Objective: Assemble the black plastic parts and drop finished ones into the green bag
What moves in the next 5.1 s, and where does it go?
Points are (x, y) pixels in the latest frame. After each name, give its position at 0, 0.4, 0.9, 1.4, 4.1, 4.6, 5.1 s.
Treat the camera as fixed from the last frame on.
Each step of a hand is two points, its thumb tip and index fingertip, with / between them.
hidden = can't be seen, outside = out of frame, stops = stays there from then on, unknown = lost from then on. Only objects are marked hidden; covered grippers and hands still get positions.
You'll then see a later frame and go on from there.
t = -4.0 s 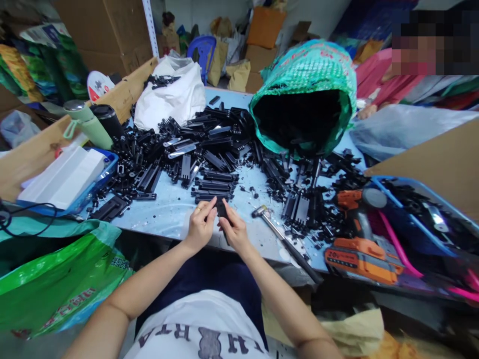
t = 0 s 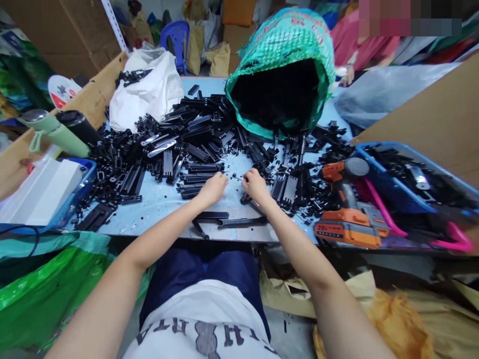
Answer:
left hand: (225, 185)/(225, 187) (189, 203)/(189, 211) (195, 208)/(191, 214) (194, 218)/(187, 215) unknown
right hand: (242, 182)/(240, 181) (230, 210)/(227, 213) (228, 212)/(227, 217) (212, 217)/(210, 208) unknown

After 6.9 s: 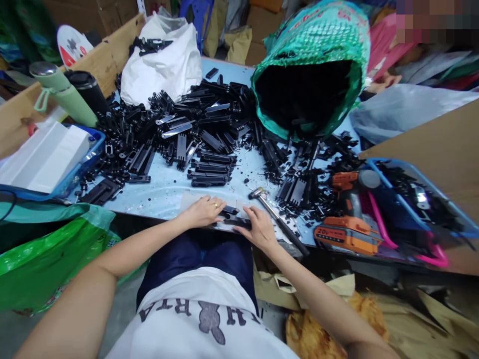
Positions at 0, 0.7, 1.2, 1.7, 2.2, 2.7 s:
black plastic slotted plate: (227, 210) (225, 226) (242, 259) (207, 189) (204, 191) (204, 193)
long black plastic bar: (238, 221) (243, 234) (249, 264) (210, 193) (204, 194) (205, 195)
black plastic slotted plate: hidden hidden hidden hidden (209, 138) (215, 149)
left hand: (221, 220)/(224, 205) (227, 223)/(214, 220) (230, 279)/(242, 240) (214, 197)/(216, 183) (188, 188)/(185, 177) (174, 153)/(169, 152)
right hand: (237, 227)/(242, 205) (248, 240)/(261, 232) (238, 217)/(228, 205) (251, 162)/(250, 163) (211, 144)/(213, 140) (216, 154)/(219, 148)

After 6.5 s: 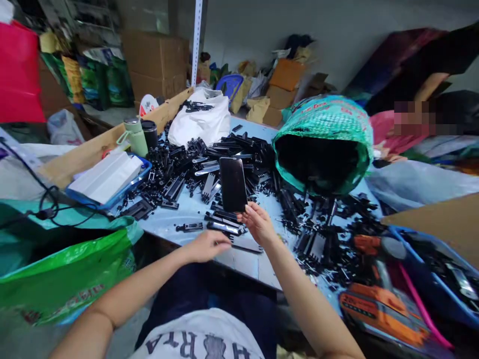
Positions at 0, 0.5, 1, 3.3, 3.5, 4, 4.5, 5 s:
black smartphone: (233, 184) (227, 239) (206, 244) (131, 242) (99, 225) outside outside outside
left hand: (233, 247)/(234, 248) (192, 220)/(216, 242) (216, 279)/(224, 246) (97, 265)/(134, 265) (61, 240)/(96, 235) outside outside outside
right hand: (245, 208)/(244, 209) (264, 252)/(260, 256) (236, 257)/(233, 260) (158, 177)/(150, 178) (80, 191)/(92, 185) outside outside outside

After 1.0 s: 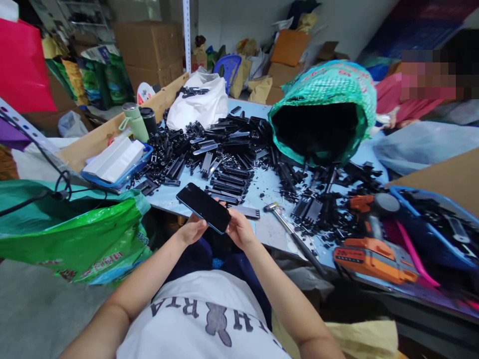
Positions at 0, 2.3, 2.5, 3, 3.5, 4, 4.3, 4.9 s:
black smartphone: (204, 207) (139, 205) (112, 194) outside outside outside outside (81, 174)
purple cloth: (10, 133) (10, 133) (10, 133) outside outside outside outside outside
left hand: (208, 222)/(218, 203) (113, 214)/(141, 215) (84, 198)/(110, 196) outside outside outside outside (42, 168)/(54, 162)
right hand: (228, 211)/(227, 216) (134, 91)/(135, 107) (93, 150)/(101, 147) outside outside outside outside (73, 140)/(80, 134)

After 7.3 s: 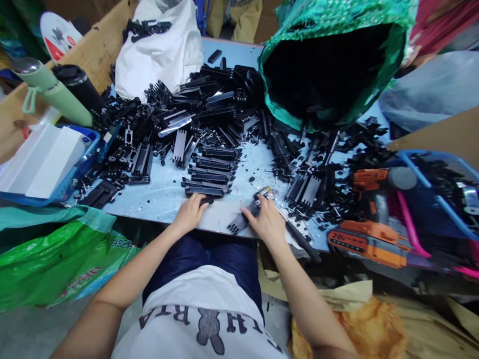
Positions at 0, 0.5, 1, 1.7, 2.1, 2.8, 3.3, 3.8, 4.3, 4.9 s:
black plastic slotted plate: (244, 217) (235, 220) (221, 208) (216, 209) (210, 212) (208, 213) (219, 211) (219, 211) (219, 211) (230, 212)
short black plastic arm: (206, 200) (224, 205) (215, 202) hidden hidden hidden (206, 223) (206, 223) (205, 222) hidden
long black plastic bar: hidden hidden hidden (340, 145) (239, 231) (240, 225) (252, 226) (252, 226) (252, 226) (243, 225)
left hand: (206, 206)/(208, 201) (222, 212)/(226, 199) (211, 213)/(215, 199) (214, 211)/(222, 203) (228, 221)/(233, 212) (240, 232)/(236, 212) (246, 176)/(248, 177) (192, 206)/(197, 210) (199, 214)/(204, 207) (227, 225)/(225, 208)
right hand: (248, 211)/(256, 199) (239, 207)/(232, 194) (219, 222)/(217, 201) (318, 145)/(329, 141) (252, 237)/(254, 228) (249, 232)/(254, 226) (279, 177)/(279, 174) (271, 184)/(270, 180) (244, 216)/(240, 216) (241, 229)/(249, 216)

